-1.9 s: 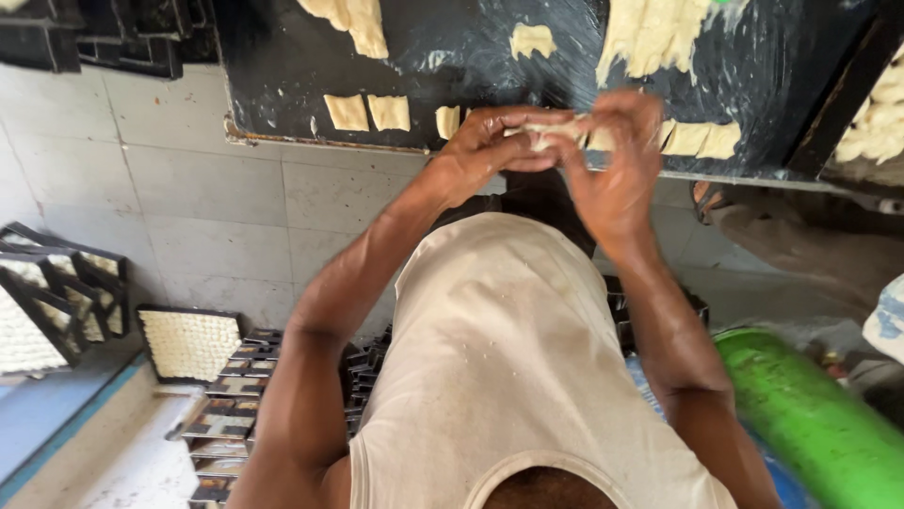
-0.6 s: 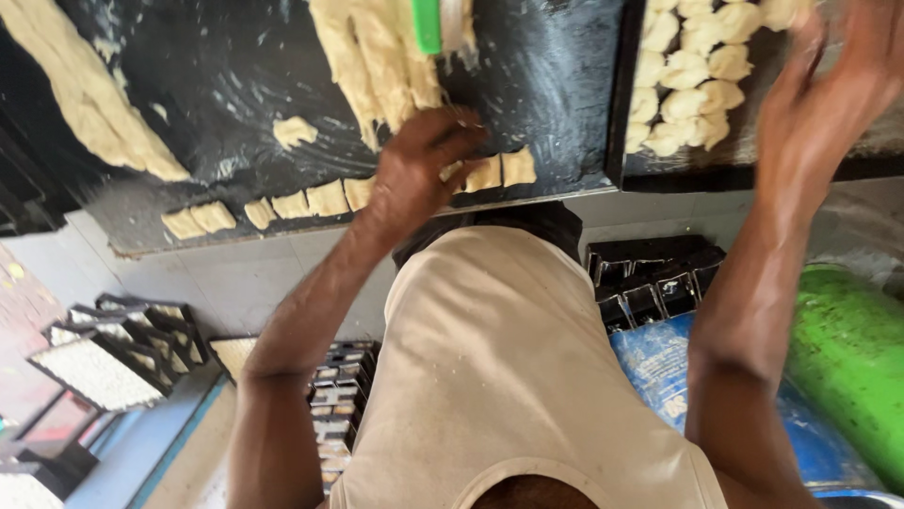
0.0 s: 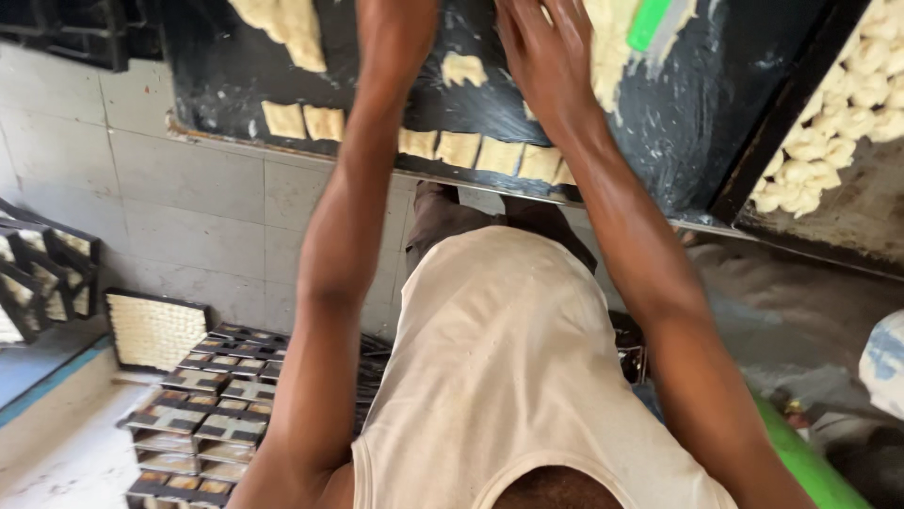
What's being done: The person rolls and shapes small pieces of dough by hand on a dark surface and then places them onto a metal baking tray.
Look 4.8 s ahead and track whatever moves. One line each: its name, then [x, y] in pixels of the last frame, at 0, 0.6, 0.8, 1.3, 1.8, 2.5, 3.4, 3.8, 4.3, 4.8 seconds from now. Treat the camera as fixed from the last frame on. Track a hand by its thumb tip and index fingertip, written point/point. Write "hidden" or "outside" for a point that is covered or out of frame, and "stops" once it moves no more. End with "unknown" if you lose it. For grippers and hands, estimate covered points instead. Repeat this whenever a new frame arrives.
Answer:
small dough piece: hidden [488, 29] [473, 62] [472, 100] [554, 102] outside hidden hidden hidden hidden
cut dough piece: [581, 169] [581, 169] [581, 169] [581, 169] [581, 169] [581, 169] [521, 114] [366, 91] [460, 133] [483, 122]
dough scrap: [463, 69] [463, 69] [463, 69] [463, 69] [463, 69] [463, 69] [463, 69] [437, 61] hidden hidden
right hand: [513, 25]/[520, 26] [508, 72]/[506, 58] [482, 70]/[501, 49] [465, 113]/[484, 81] [576, 199]/[580, 178] outside [563, 116]/[560, 97] [437, 74]/[426, 65] [439, 129]/[441, 105] [469, 136]/[478, 107]

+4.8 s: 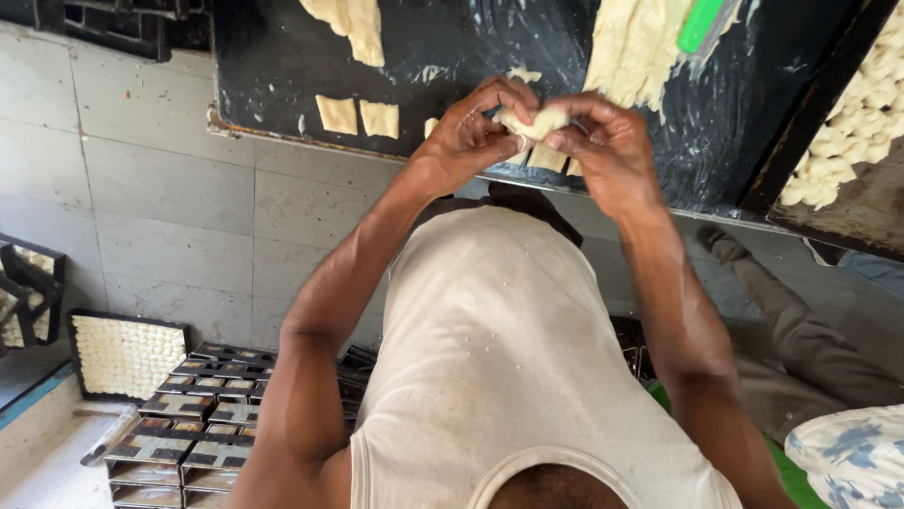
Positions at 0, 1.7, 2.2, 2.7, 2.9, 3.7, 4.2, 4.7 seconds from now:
cut dough piece: hidden [537, 124] [508, 117] [527, 107] [562, 73] [853, 253] hidden hidden
cut dough piece: [548, 157] [548, 157] [548, 157] [548, 157] [548, 157] hidden hidden [439, 91]
left hand: [519, 141]/[533, 115] [538, 130]/[554, 110] [490, 119]/[513, 103] [541, 109]/[557, 77] [569, 92]/[575, 63] [651, 90]/[689, 74] [495, 116]/[516, 101] [444, 106]/[443, 69]
right hand: [543, 133]/[554, 106] [798, 61]/[795, 63] [494, 146]/[493, 127] [550, 149]/[548, 138] [636, 158]/[646, 120] outside [902, 139]/[900, 122] [645, 14]/[646, 0]

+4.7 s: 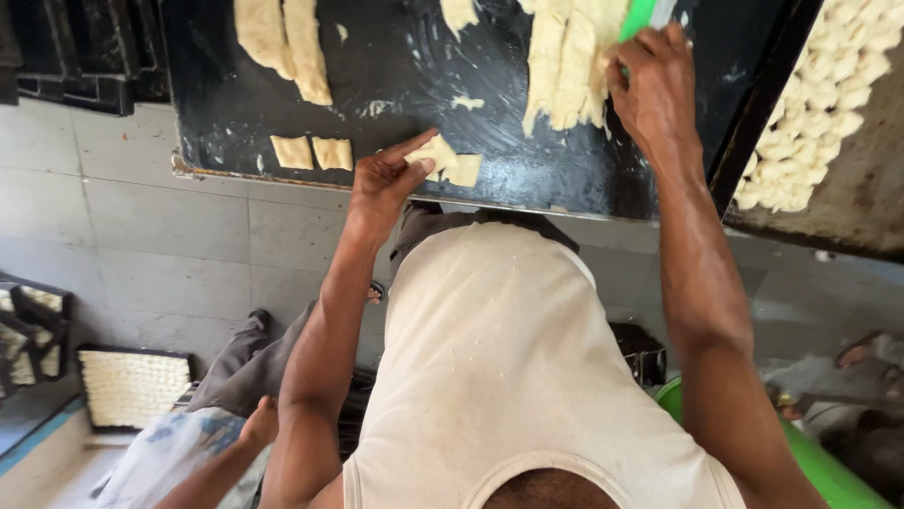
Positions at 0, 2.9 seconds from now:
left hand: [434, 164]/[431, 130] [399, 160]/[394, 136]
right hand: [612, 70]/[611, 58] outside

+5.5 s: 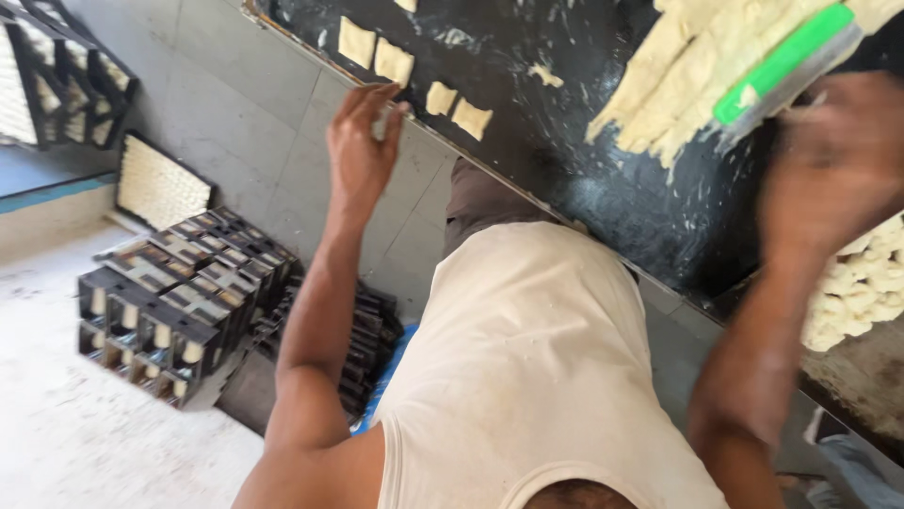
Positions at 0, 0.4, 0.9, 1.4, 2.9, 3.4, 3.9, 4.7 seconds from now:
cut dough piece: [472, 119] [481, 148] [493, 183] hidden hidden hidden hidden hidden
cut dough piece: [441, 99] [405, 103] [493, 151] [522, 168] hidden hidden hidden hidden
cut dough piece: [393, 62] [393, 62] [393, 62] [393, 62] [393, 62] [425, 91] [452, 117] [470, 144]
dough scrap: [569, 5] [569, 5] [569, 5] [569, 5] [569, 5] outside [514, 153] hidden
left hand: [401, 107]/[398, 88] [407, 103]/[404, 86] [493, 149]/[507, 133] [520, 172]/[552, 154] [490, 77]/[509, 56] [374, 47]/[382, 36] [463, 123]/[479, 104] [474, 169]/[491, 150]
right hand: [738, 122]/[734, 109] [441, 142]/[443, 117] [522, 181]/[533, 150] [517, 195]/[523, 168] unknown

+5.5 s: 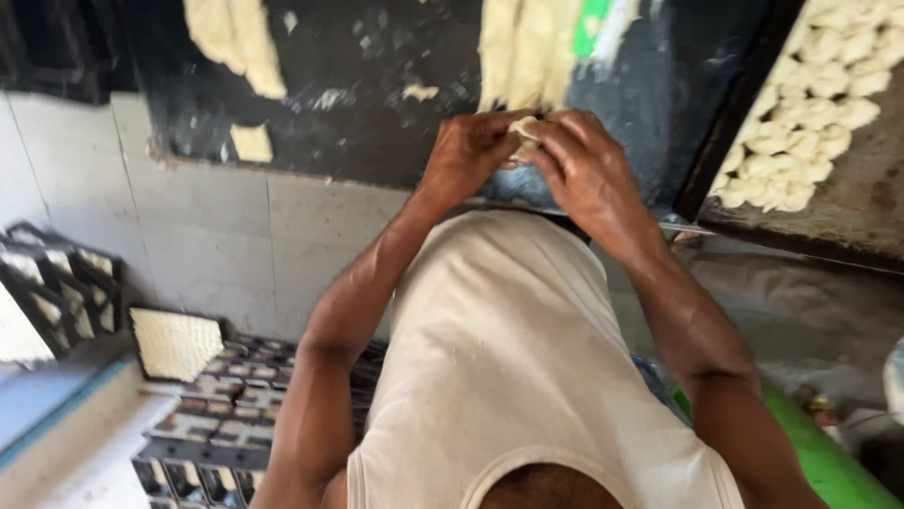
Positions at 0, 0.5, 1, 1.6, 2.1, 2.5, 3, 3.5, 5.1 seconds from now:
cut dough piece: [251, 143] [251, 143] [251, 143] [245, 133] [370, 134] [361, 156] [393, 123] [607, 125] hidden
left hand: [518, 143]/[527, 120] [620, 71]/[650, 35] [271, 157]/[244, 118] [237, 144]/[229, 118] [352, 162]/[350, 106] [341, 155]/[353, 132] [390, 132]/[384, 112] [586, 127]/[606, 107] [354, 175]/[346, 140]

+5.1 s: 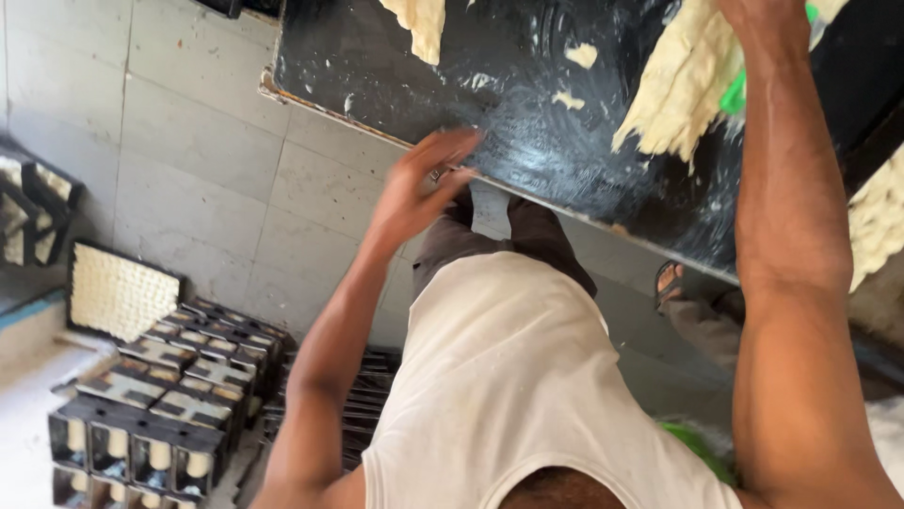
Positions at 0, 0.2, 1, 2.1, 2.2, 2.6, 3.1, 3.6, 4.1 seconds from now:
green dough scraper: [737, 93] [737, 93] [737, 93] [737, 93] [737, 93] [737, 93] [602, 74] [463, 54] [451, 65]
long dough strip: hidden [675, 90] [551, 172] [686, 208] [677, 210] [640, 197] [569, 165] [538, 167] [538, 167]
left hand: [467, 177]/[471, 141] [605, 160]/[621, 61] [600, 218]/[627, 175] [562, 188]/[577, 155] [541, 184]/[567, 139] [467, 153]/[489, 123] [396, 121]/[421, 91] [408, 140]/[387, 65] [382, 82]/[383, 56]

